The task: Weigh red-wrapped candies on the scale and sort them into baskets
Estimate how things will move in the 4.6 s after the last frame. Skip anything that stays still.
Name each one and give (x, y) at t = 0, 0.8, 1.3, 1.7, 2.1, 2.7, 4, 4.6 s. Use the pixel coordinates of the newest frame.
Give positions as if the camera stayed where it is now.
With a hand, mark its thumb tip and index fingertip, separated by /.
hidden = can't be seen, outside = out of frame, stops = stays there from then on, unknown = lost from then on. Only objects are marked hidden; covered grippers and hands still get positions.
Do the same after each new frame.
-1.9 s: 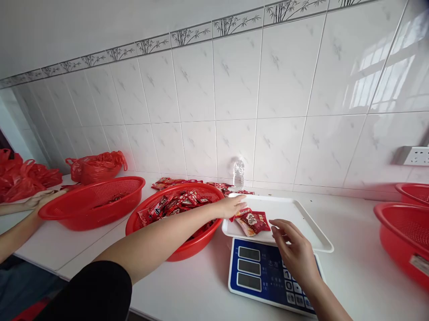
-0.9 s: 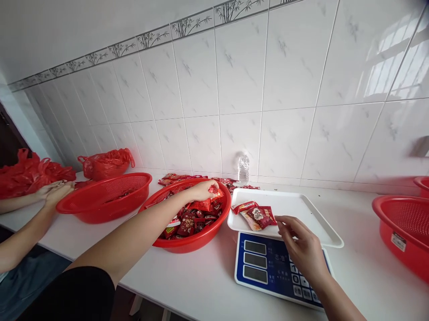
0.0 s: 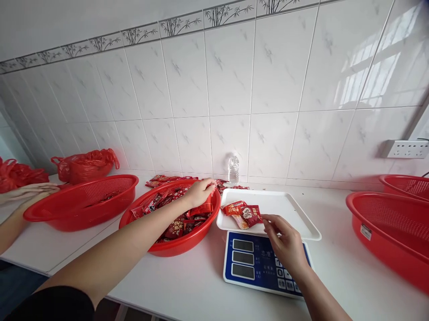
red and orange candy packets: (247, 216) hidden hidden (236, 210) (259, 202) (428, 240) hidden hidden
slim red candy packet: (233, 208) (233, 208) (233, 208) (233, 208) (233, 208) (233, 208) (316, 193) hidden
left hand: (215, 186)/(218, 188) (216, 241)/(219, 229) (214, 241)/(218, 231) (217, 239)/(221, 231) (219, 236)/(224, 228) (222, 232)/(226, 226) (221, 235)/(228, 230) (231, 243)/(236, 240)
right hand: (266, 222)/(260, 219) (227, 217)/(230, 198) (228, 212)/(231, 205) (233, 201)/(237, 201) (257, 188)/(261, 192) (420, 211)/(427, 218) (321, 194)/(316, 188) (297, 212)/(295, 202)

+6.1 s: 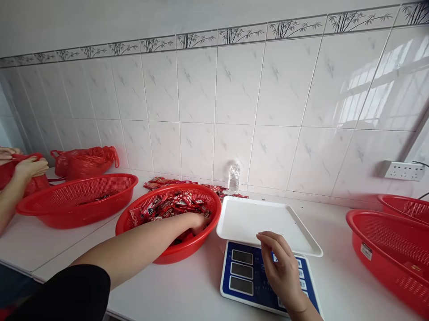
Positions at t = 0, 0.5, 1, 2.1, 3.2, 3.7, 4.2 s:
bunch of red candy packets: hidden (204, 209) (224, 198) (249, 219) stops
right hand: (266, 246)/(257, 239) (264, 246)/(256, 240) (265, 244)/(257, 238) (267, 242)/(259, 236) (271, 229)/(261, 223) stops

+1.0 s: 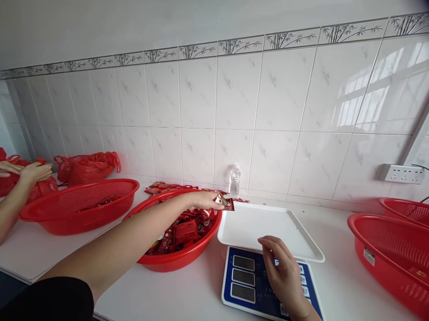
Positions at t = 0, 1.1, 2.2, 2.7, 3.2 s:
bunch of red candy packets: (225, 202) (250, 224) stops
left hand: (226, 212)/(224, 209) (202, 235)/(207, 223) unknown
right hand: (266, 249)/(258, 243) (269, 246)/(261, 240) (272, 234)/(262, 228) stops

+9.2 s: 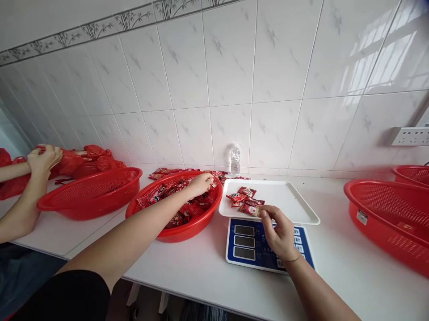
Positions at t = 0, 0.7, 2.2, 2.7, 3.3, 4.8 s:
bunch of red candy packets: (247, 204) (247, 204) (247, 204) (237, 199) (237, 195) (242, 199)
small red candy packet: (213, 184) (232, 177) (200, 203) hidden hidden hidden
left hand: (213, 179)/(213, 185) (231, 176)/(234, 179) (198, 206)/(200, 207) (217, 226)/(223, 221) (219, 235)/(226, 234) (223, 234)/(229, 234)
right hand: (264, 213)/(259, 211) (275, 203)/(270, 200) (268, 206)/(264, 204) (229, 205)/(235, 189) (230, 200)/(235, 195) (240, 207)/(242, 203)

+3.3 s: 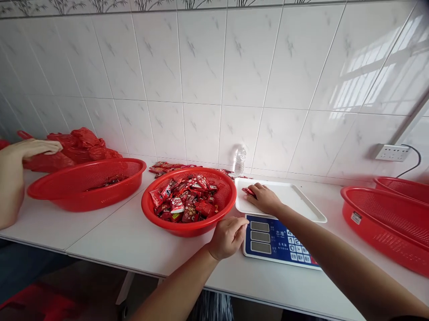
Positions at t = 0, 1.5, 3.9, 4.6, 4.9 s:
dark preserved plum bag: hidden hidden outside (319, 320) (305, 298)
left hand: (244, 227)/(250, 226) (245, 226)/(251, 226) (250, 224)/(254, 224) (287, 299)/(281, 282) (278, 281)/(265, 272)
right hand: (245, 195)/(248, 192) (256, 203)/(257, 199) outside (351, 275)/(310, 284) outside/(304, 304)

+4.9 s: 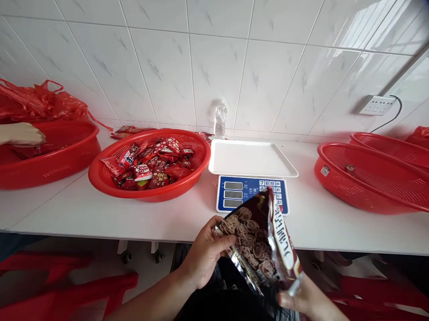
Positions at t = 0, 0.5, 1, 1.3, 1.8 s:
dark preserved plum bag: (260, 245) (255, 272) (250, 261) (257, 267) (224, 273)
left hand: (236, 237)/(227, 230) (234, 244)/(231, 219) (222, 215)/(219, 219) (224, 225)/(217, 222) (231, 258)/(234, 265)
right hand: (283, 293)/(261, 247) (277, 244)/(265, 245) (276, 250)/(266, 252) (286, 246)/(283, 259) outside/(242, 296)

